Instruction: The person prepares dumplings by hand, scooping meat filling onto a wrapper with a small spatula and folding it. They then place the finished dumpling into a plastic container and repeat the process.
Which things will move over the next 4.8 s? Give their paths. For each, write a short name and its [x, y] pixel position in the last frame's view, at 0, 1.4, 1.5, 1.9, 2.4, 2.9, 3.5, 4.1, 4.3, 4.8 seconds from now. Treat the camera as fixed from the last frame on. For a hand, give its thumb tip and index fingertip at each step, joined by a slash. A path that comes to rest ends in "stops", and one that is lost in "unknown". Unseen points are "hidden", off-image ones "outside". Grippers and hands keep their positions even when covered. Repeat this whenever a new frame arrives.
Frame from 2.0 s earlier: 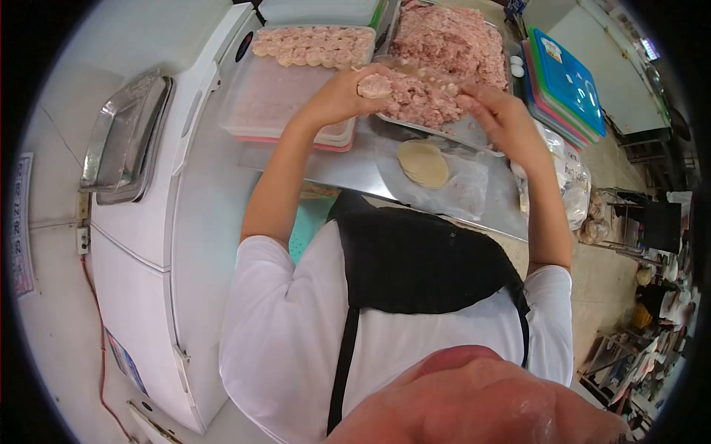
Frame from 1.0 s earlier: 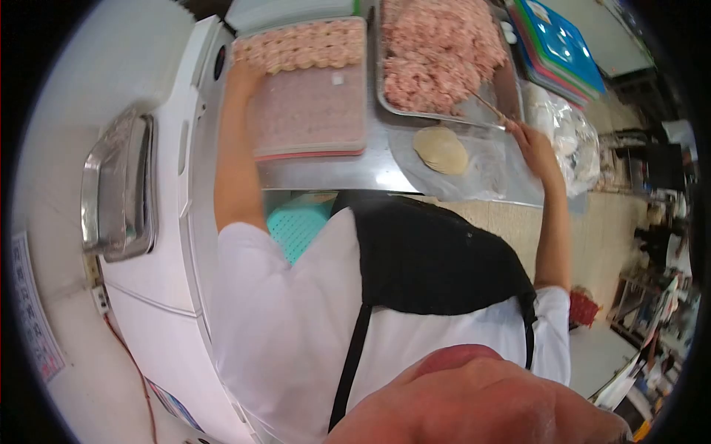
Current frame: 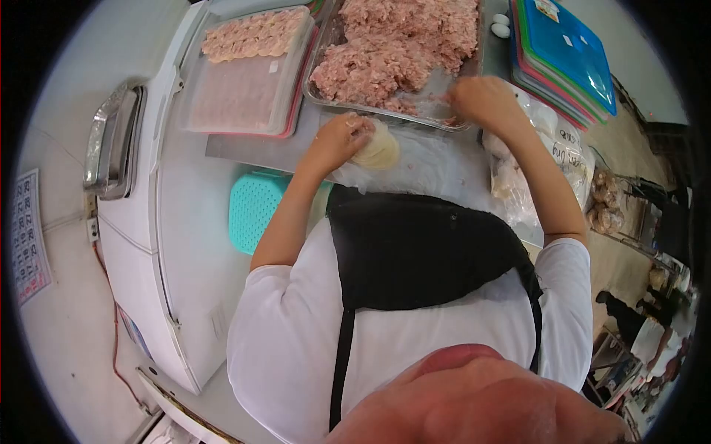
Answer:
small metal spatula: [431, 100] [398, 75] [407, 73] [408, 60] [375, 62] [382, 74] [399, 82] [429, 76] [365, 82] [234, 84]
meat dumpling in round wrapper: hidden [353, 98] [352, 88] [353, 65] [350, 58] [344, 71] [360, 72] [343, 62] [324, 73] [221, 94]
left hand: [367, 140]/[370, 129] [345, 85]/[358, 79] [329, 65]/[352, 61] [320, 53]/[342, 42] [299, 50]/[342, 38] [293, 51]/[332, 46] [376, 91]/[387, 63] [355, 79]/[351, 48] [339, 91]/[344, 66] [233, 106]/[233, 80]
right hand: [449, 96]/[463, 100] [401, 76]/[409, 77] [410, 78]/[416, 81] [416, 73]/[419, 72] [391, 85]/[392, 72] [418, 95]/[418, 79] [437, 100]/[428, 87] [450, 91]/[453, 81] [403, 103]/[400, 88] [261, 101]/[265, 80]

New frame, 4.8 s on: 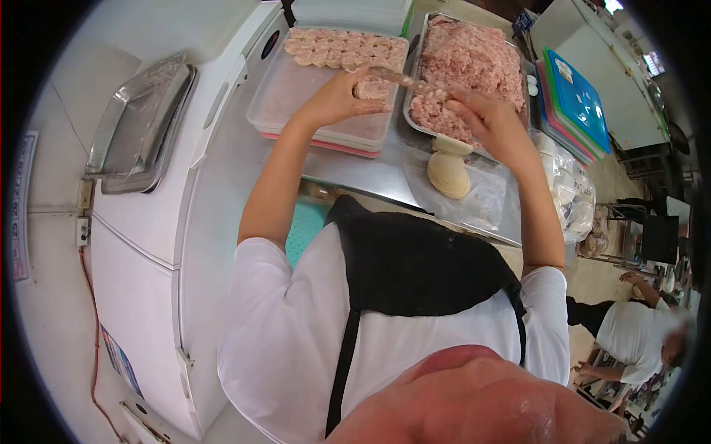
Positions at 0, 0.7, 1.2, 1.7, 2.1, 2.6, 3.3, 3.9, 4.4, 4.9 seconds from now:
small metal spatula: [413, 84] [462, 139] [491, 125] [478, 144] [471, 139] [469, 140] [500, 124] [496, 132] [515, 128] [493, 119]
meat dumpling in round wrapper: [372, 89] [286, 50] [288, 58] stops
meat dumpling in round wrapper: [452, 147] [452, 147] [452, 147] [438, 141] [425, 137] [439, 153] [448, 120] [458, 117] [484, 115] [451, 106]
left hand: [389, 105]/[383, 81] [288, 56]/[287, 46] [290, 57]/[285, 44] [468, 151]/[470, 141] [428, 126]/[431, 124] [453, 151]/[443, 146] [441, 114]/[445, 105] [427, 96]/[457, 95] [501, 129]/[491, 96] [469, 121]/[458, 107]
right hand: [450, 111]/[445, 95] [478, 150]/[476, 144] [506, 143]/[508, 139] [492, 150]/[495, 149] [482, 145]/[488, 146] [479, 145]/[482, 145] [506, 127]/[498, 128] [518, 144]/[514, 133] [537, 144]/[524, 141] [516, 133]/[512, 123]

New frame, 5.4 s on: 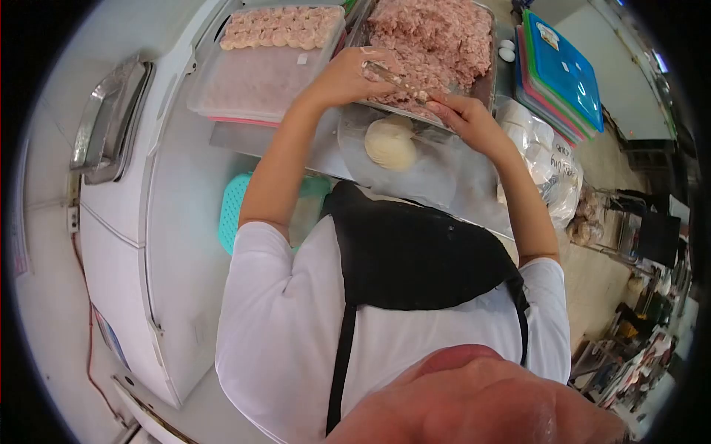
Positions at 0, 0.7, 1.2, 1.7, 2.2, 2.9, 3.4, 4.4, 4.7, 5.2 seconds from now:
small metal spatula: [400, 84] [307, 80] [428, 106] [446, 108] [446, 98] [445, 110] [455, 80] [438, 62] [442, 79] [429, 85]
meat dumpling in round wrapper: [378, 69] [257, 71] [311, 57] stops
meat dumpling in round wrapper: hidden hidden hidden hidden hidden [398, 127] [392, 76] [386, 45] [404, 68] [396, 75]
left hand: [395, 90]/[394, 68] [267, 91]/[269, 70] [313, 67]/[309, 37] [303, 55]/[306, 27] [388, 114]/[388, 106] [395, 131]/[393, 124] [380, 64]/[385, 61] [372, 28]/[392, 22] [419, 87]/[425, 57] [411, 92]/[402, 84]
right hand: [434, 110]/[430, 101] [337, 103]/[341, 90] [437, 136]/[443, 129] [468, 119]/[473, 126] [468, 101]/[479, 104] [459, 110]/[462, 115] [464, 85]/[456, 95] [459, 80]/[457, 74] [476, 104]/[466, 96] [458, 102]/[452, 90]

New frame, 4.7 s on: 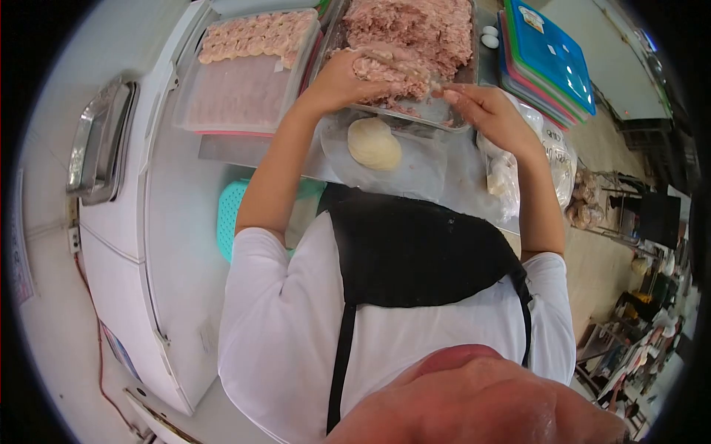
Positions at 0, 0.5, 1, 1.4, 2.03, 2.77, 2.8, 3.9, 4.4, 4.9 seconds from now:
small metal spatula: [413, 75] [406, 81] [413, 91] [418, 75] [386, 93] [443, 107] [451, 102] [421, 112] [423, 58] [393, 74]
meat dumpling in round wrapper: [372, 69] [370, 75] [383, 82] [362, 81] [258, 64] [275, 62] stops
meat dumpling in round wrapper: hidden hidden hidden hidden hidden hidden hidden [358, 125] [389, 65] [359, 63]
left hand: [389, 87]/[394, 54] [387, 90]/[378, 82] [400, 100]/[398, 69] [380, 101]/[372, 72] [264, 76]/[257, 51] [302, 77]/[300, 48] [311, 86]/[310, 56] [355, 118]/[354, 114] [359, 47]/[373, 42] [312, 43]/[354, 39]
right hand: [450, 98]/[441, 90] [436, 96]/[430, 84] [452, 108]/[445, 95] [457, 103]/[453, 87] [401, 118]/[409, 108] [466, 107]/[480, 111] [468, 102]/[482, 105] [435, 114]/[440, 114] [439, 75]/[433, 86] [421, 91]/[422, 79]

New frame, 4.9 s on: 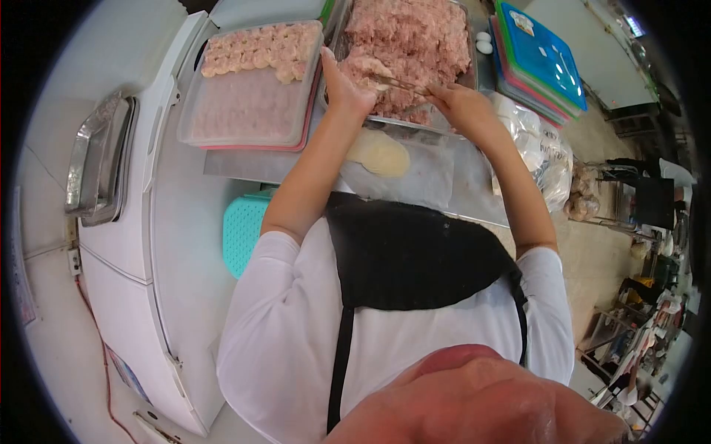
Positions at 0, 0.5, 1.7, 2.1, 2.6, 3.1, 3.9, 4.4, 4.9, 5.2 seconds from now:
small metal spatula: [404, 85] [431, 69] [407, 102] [356, 74] [379, 89] [419, 110] [423, 112] [418, 114] [411, 106] [406, 100]
meat dumpling in round wrapper: [369, 74] [377, 56] [382, 95] [299, 90] [247, 91] [272, 72] stops
meat dumpling in round wrapper: hidden hidden hidden hidden hidden hidden hidden [377, 136] [358, 121] [351, 131]
left hand: [324, 55]/[364, 51] [385, 65]/[377, 31] [400, 112]/[392, 76] [316, 111]/[309, 84] [253, 104]/[251, 83] [279, 78]/[271, 54] [373, 149]/[369, 143] [372, 136]/[368, 130] [340, 117]/[343, 112] [336, 118]/[348, 114]
right hand: [432, 101]/[432, 89] [453, 89]/[447, 88] [445, 122]/[438, 109] [400, 92]/[396, 76] [398, 110]/[402, 97] [436, 129]/[441, 132] [438, 112]/[447, 112] [433, 117]/[436, 115] [417, 109]/[427, 112] [379, 82]/[386, 82]

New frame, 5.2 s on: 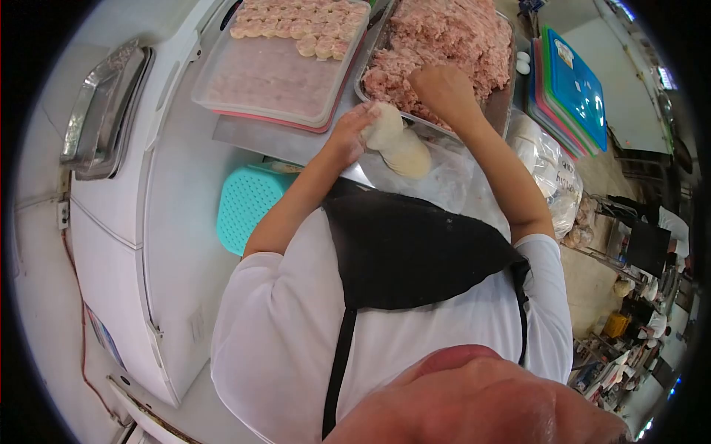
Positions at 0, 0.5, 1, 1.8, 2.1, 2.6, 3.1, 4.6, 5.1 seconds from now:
small metal spatula: [444, 105] [438, 92] [452, 93] [496, 116] [469, 114] [481, 96] [457, 101] [399, 86] [437, 105]
meat dumpling in round wrapper: [382, 124] [382, 107] [415, 75] [461, 93] [445, 102] [421, 78] [422, 79] [260, 53] [291, 42]
left hand: [371, 107]/[382, 106] [375, 90]/[388, 88] [377, 42]/[416, 49] [475, 121]/[482, 85] [441, 111]/[445, 90] [431, 99]/[413, 60] [444, 102]/[432, 79] [263, 67]/[263, 46] [301, 45]/[291, 19]
right hand: [422, 81]/[428, 83] [447, 101]/[444, 99] [478, 119]/[478, 105] [519, 135]/[501, 130] [489, 125]/[479, 113] [499, 116]/[496, 106] [486, 124]/[484, 111] [408, 113]/[417, 100] [448, 135]/[453, 126]

